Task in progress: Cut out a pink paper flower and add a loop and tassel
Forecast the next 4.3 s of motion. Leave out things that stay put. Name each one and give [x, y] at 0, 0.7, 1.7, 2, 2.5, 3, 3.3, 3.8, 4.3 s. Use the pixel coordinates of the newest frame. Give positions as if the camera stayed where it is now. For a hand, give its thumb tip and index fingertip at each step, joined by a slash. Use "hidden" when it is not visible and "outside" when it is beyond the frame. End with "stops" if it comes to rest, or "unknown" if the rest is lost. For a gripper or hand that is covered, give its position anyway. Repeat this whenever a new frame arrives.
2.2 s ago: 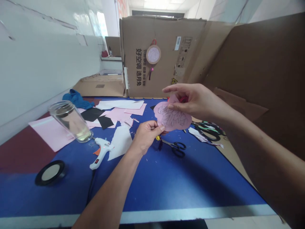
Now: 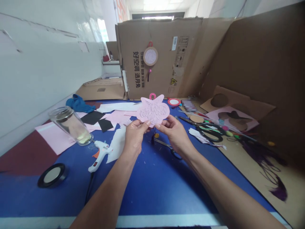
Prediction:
pink paper flower ornament with loop and tassel: [153, 111] [147, 110] [158, 113] [160, 112] [161, 112] [155, 118] [155, 120] [152, 123] [151, 125]
left hand: [153, 121]/[151, 119] [150, 119]/[147, 118] [153, 123]/[152, 124] [152, 126]/[150, 123] [155, 125]/[152, 126] [150, 119]/[150, 120] [149, 119]/[150, 123] [148, 120]/[149, 124] [149, 120]/[145, 122]
right hand: [155, 125]/[158, 115] [168, 120]/[168, 117] [162, 123]/[164, 117] [165, 122]/[166, 117] [164, 122]/[166, 116] [161, 127]/[162, 121] [159, 128]/[161, 122] [158, 130]/[159, 123] [157, 132]/[158, 124]

